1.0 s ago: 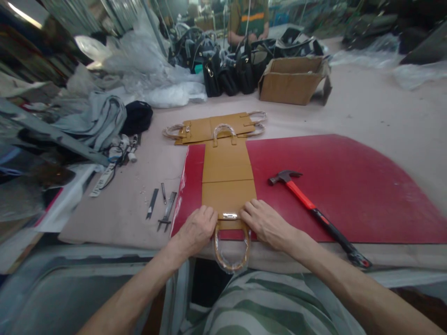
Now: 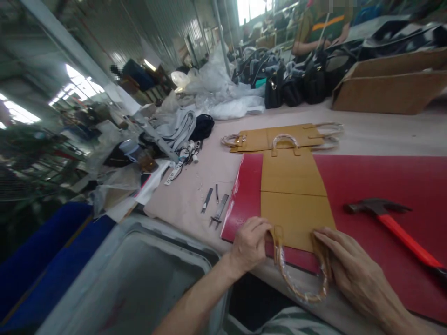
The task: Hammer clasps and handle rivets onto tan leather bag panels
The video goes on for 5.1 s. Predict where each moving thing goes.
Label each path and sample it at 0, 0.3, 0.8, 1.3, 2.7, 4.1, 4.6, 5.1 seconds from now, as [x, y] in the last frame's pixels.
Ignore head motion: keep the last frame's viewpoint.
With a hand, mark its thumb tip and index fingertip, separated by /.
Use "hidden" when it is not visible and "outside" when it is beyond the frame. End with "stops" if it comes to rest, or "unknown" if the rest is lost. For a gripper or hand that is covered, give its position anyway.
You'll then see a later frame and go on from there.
flat dark chisel punch: [207, 200] [207, 199] [207, 198] [263, 210] [278, 228] [285, 228] [290, 229] [289, 229]
left hand: [262, 231]/[273, 226] [216, 194]/[215, 196] [209, 200]/[206, 203] [268, 211]/[260, 205] [282, 234]/[282, 225] [288, 231]/[293, 227] [292, 231]/[298, 228] [291, 232]/[298, 229]

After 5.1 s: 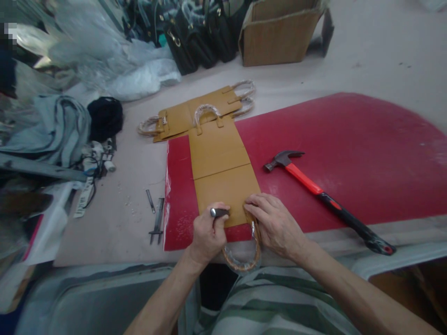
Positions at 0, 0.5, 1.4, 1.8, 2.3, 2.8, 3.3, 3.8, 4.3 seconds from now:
red and black claw hammer: [321, 194] [321, 194] [321, 194] [321, 194] [321, 194] [321, 194] [321, 194] [319, 192] [323, 207]
flat dark chisel punch: [219, 213] [215, 216] [218, 214] [220, 212] [221, 206] [223, 208] [224, 206] [229, 205] [232, 203]
left hand: [223, 214]/[227, 209] [220, 216]/[222, 211] [224, 215]/[227, 210] [225, 213]/[228, 209] [226, 210]/[229, 207] [228, 211]/[233, 208] [230, 212]/[235, 208] stops
right hand: [256, 218]/[243, 211] [254, 217]/[243, 210] [256, 218]/[243, 210] [256, 218]/[244, 210] [254, 218]/[243, 211] [254, 217]/[243, 210] [254, 217]/[243, 211] [304, 195]/[299, 184] [309, 199]/[318, 209]

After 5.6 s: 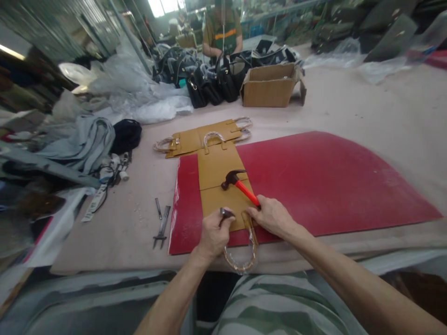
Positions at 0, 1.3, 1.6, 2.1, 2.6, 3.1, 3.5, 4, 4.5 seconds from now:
red and black claw hammer: [260, 205] [260, 206] [261, 206] [286, 196] [283, 218] [258, 202] stops
flat dark chisel punch: [226, 214] [222, 207] [223, 210] [219, 212] [220, 219] [220, 212] [184, 196] [142, 204] [147, 217]
left hand: [229, 215]/[231, 213] [223, 215]/[226, 213] [226, 216]/[229, 214] [226, 216]/[229, 215] [228, 217]/[230, 215] [227, 218]/[230, 214] [191, 201]/[193, 200] [148, 210]/[148, 211] unknown
right hand: [249, 207]/[256, 208] [249, 208]/[257, 208] [250, 207]/[256, 209] [272, 199]/[287, 212] [276, 219]/[290, 230] [247, 204]/[255, 207] stops

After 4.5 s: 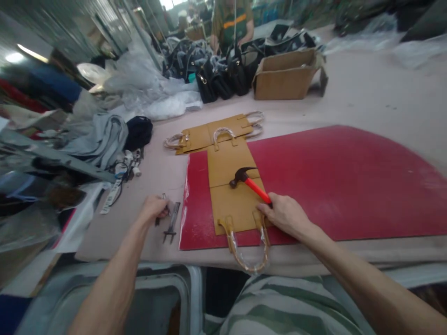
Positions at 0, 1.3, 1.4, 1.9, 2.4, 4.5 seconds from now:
red and black claw hammer: [271, 202] [269, 203] [269, 202] [272, 201] [304, 212] [272, 202]
slim round metal punch: hidden [234, 208] [235, 208] [236, 207] [238, 210] [161, 202]
right hand: [260, 203]/[268, 204] [261, 204]/[268, 204] [261, 204]/[268, 204] [263, 201]/[268, 206] [298, 209]/[311, 221] [261, 205]/[269, 205]

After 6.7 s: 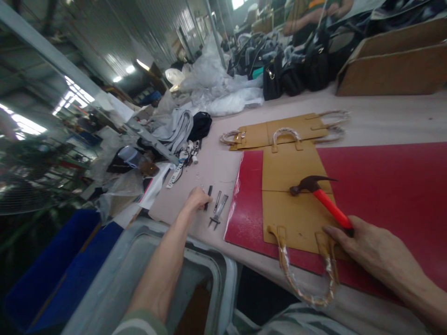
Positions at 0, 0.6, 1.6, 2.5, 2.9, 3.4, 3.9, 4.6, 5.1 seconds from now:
red and black claw hammer: hidden [335, 223] [344, 230] [344, 229] [344, 230] [344, 230] [344, 229] [345, 232] [362, 232]
flat dark chisel punch: [208, 197] [229, 208] [277, 223] [281, 222] [280, 221] [281, 223] [279, 224] [286, 223] [289, 224]
left hand: [213, 200]/[208, 201] [235, 209]/[231, 209] [286, 230]/[283, 220] [293, 233]/[289, 226] [293, 228]/[288, 221] [292, 230]/[284, 220] [289, 229]/[284, 222] [293, 230]/[295, 227] [295, 232]/[299, 229]

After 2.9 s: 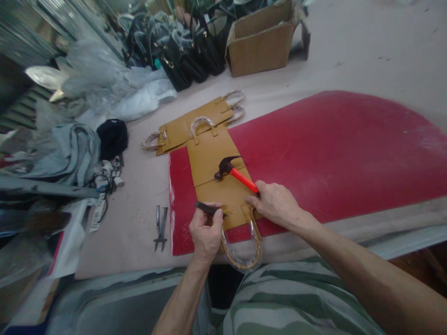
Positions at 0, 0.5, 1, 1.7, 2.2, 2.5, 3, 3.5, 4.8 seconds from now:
red and black claw hammer: [258, 191] [259, 191] [258, 190] [259, 192] [263, 189] [275, 188] [277, 202] [322, 187] [254, 191]
flat dark chisel punch: [210, 209] [210, 211] [211, 212] [215, 209] [217, 209] [219, 207] [220, 206] [222, 207] [204, 208]
left hand: [221, 210]/[216, 206] [220, 213]/[214, 207] [219, 213]/[215, 208] [221, 213]/[222, 209] [224, 213]/[225, 209] [224, 214]/[226, 209] [225, 213]/[227, 210] [226, 214]/[228, 212] [217, 212]/[216, 209]
right hand: [250, 196]/[258, 193] [251, 196]/[257, 193] [251, 196]/[258, 193] [251, 196]/[257, 193] [252, 187]/[262, 196] [259, 193]/[280, 204] [264, 206]/[282, 218] [281, 212]/[303, 224] [247, 197]/[252, 193]

